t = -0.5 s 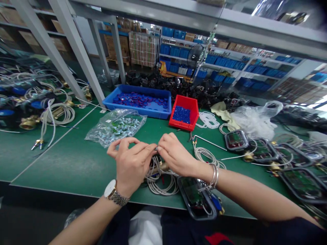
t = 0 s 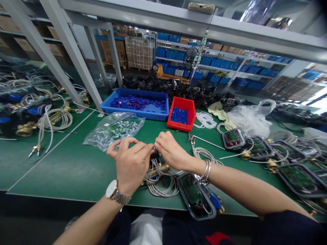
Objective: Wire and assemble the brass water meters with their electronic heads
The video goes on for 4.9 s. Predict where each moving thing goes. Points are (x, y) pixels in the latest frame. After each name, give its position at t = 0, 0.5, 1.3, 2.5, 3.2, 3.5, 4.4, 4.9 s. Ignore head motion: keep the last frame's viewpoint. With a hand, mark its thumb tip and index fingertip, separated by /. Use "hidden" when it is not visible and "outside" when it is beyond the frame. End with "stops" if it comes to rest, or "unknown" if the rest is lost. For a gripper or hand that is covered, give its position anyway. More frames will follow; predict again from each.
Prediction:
brass water meter with black head and cables: (154, 162) (154, 162) (154, 162) (154, 162) (154, 162) (154, 162) (144, 164) (146, 165)
small pale blue seal with green wire: hidden hidden hidden hidden (152, 140) (145, 139) (139, 142) (141, 147)
right hand: (156, 145)/(157, 150) (155, 143)/(156, 147) (153, 146)/(153, 145) (159, 142)/(161, 146) (149, 135)/(152, 141) (144, 138)/(145, 141) (138, 145)/(134, 148) (141, 148)/(135, 147)

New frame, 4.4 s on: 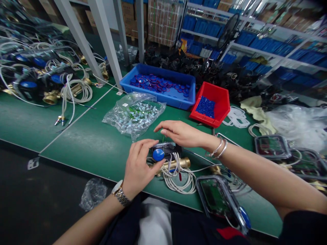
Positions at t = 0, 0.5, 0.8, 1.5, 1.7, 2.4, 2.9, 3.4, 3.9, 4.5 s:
small pale blue seal with green wire: (162, 131) (165, 137) (168, 137) (169, 139) (180, 133) (183, 148) (181, 151) (182, 152) (180, 154) (170, 154)
left hand: (163, 158)/(158, 143) (165, 151)/(163, 152) (165, 161)/(161, 145) (163, 151)/(162, 153) (164, 157)/(163, 159) (168, 158)/(168, 161) (171, 159)/(170, 163) (171, 161)/(170, 167) (173, 161)/(173, 164) (169, 157)/(173, 151)
right hand: (161, 134)/(156, 136) (165, 139)/(159, 136) (170, 136)/(168, 140) (172, 139)/(167, 140) (179, 135)/(179, 135) (186, 147)/(178, 142) (185, 150)/(176, 145) (184, 155)/(178, 145) (183, 158)/(176, 147) (177, 155)/(174, 155)

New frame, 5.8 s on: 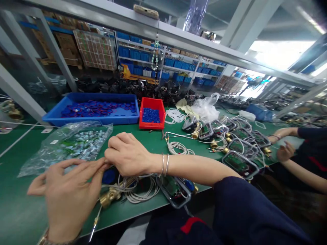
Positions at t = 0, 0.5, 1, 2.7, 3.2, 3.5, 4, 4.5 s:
brass water meter with black head and cables: (114, 184) (114, 184) (114, 184) (102, 191) outside outside outside outside
brass water meter with black head and cables: (176, 189) (176, 189) (176, 189) (175, 189) (166, 174) (144, 174) (135, 172) (137, 171)
small pale blue seal with green wire: hidden hidden (111, 160) (82, 181) hidden hidden hidden hidden
right hand: (106, 159)/(111, 160) (107, 156)/(105, 156) (109, 158)/(117, 162) (193, 201)/(172, 183) (166, 180)/(164, 160) (137, 179)/(144, 156) (130, 177)/(137, 154) (134, 174)/(137, 154)

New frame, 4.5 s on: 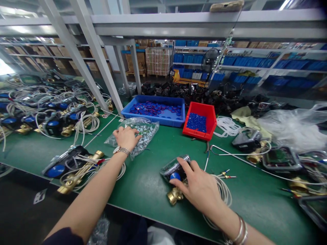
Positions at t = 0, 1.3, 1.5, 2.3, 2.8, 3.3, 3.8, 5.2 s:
brass water meter with black head and cables: (177, 178) (187, 178) (184, 184) (178, 180) (179, 178) (179, 186) stops
small pale blue seal with green wire: hidden (224, 159) (218, 160) (184, 160) (181, 165) (180, 164) (208, 172) (197, 185)
left hand: (142, 135)/(138, 135) (179, 181)/(183, 164) (171, 179)/(183, 167) (184, 189)/(178, 166) (180, 185)/(174, 161) (181, 178)/(184, 179) (179, 192)/(180, 194) (186, 193)/(184, 198)
right hand: (173, 179)/(179, 159) (226, 160)/(222, 158) (216, 159)/(216, 160) (184, 160)/(182, 162) (180, 164)/(176, 161) (182, 166)/(176, 164) (206, 173)/(201, 169) (201, 184)/(194, 188)

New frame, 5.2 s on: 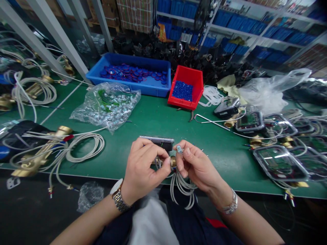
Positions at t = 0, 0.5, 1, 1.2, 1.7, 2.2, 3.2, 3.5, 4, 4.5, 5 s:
small pale blue seal with green wire: (179, 148) (178, 147) (175, 150) (174, 151) (173, 151) (178, 146) (178, 147) (177, 147) (175, 150) (170, 152) (174, 153)
left hand: (167, 158)/(166, 162) (166, 157)/(164, 162) (170, 152)/(174, 144) (171, 150)/(175, 147) (169, 149)/(172, 149) (165, 150)/(165, 151) (166, 156)/(165, 162) (166, 156)/(165, 164) (165, 157)/(165, 163) (168, 153)/(171, 143) (165, 151)/(175, 147)
right hand: (183, 147)/(176, 152) (185, 142)/(173, 150) (181, 143)/(173, 155) (181, 143)/(172, 154) (174, 156)/(174, 165) (180, 150)/(176, 157) (179, 153)/(179, 161) (179, 152)/(178, 160) (178, 156)/(177, 159) (176, 157)/(170, 151) (175, 151)/(177, 164)

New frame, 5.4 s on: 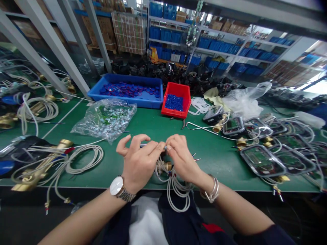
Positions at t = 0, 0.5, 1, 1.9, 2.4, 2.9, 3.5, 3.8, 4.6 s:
small pale blue seal with green wire: (166, 148) (165, 145) (163, 144) (160, 145) (158, 147) (161, 146) stops
small pale blue seal with green wire: hidden hidden hidden hidden hidden hidden (129, 109) (170, 146) (157, 134)
left hand: (160, 149)/(166, 146) (160, 145)/(165, 141) (159, 144)/(163, 141) (157, 145)/(161, 144) (157, 147)/(158, 147) (126, 113)/(125, 111) (129, 112)/(129, 109) (164, 152)/(170, 149) (145, 166)/(147, 165)
right hand: (169, 148)/(168, 155) (167, 143)/(167, 150) (165, 142)/(166, 149) (161, 144)/(161, 147) (161, 144)/(161, 151) (168, 144)/(169, 148) (174, 142)/(173, 145) (165, 141)/(160, 152) (157, 134)/(156, 134)

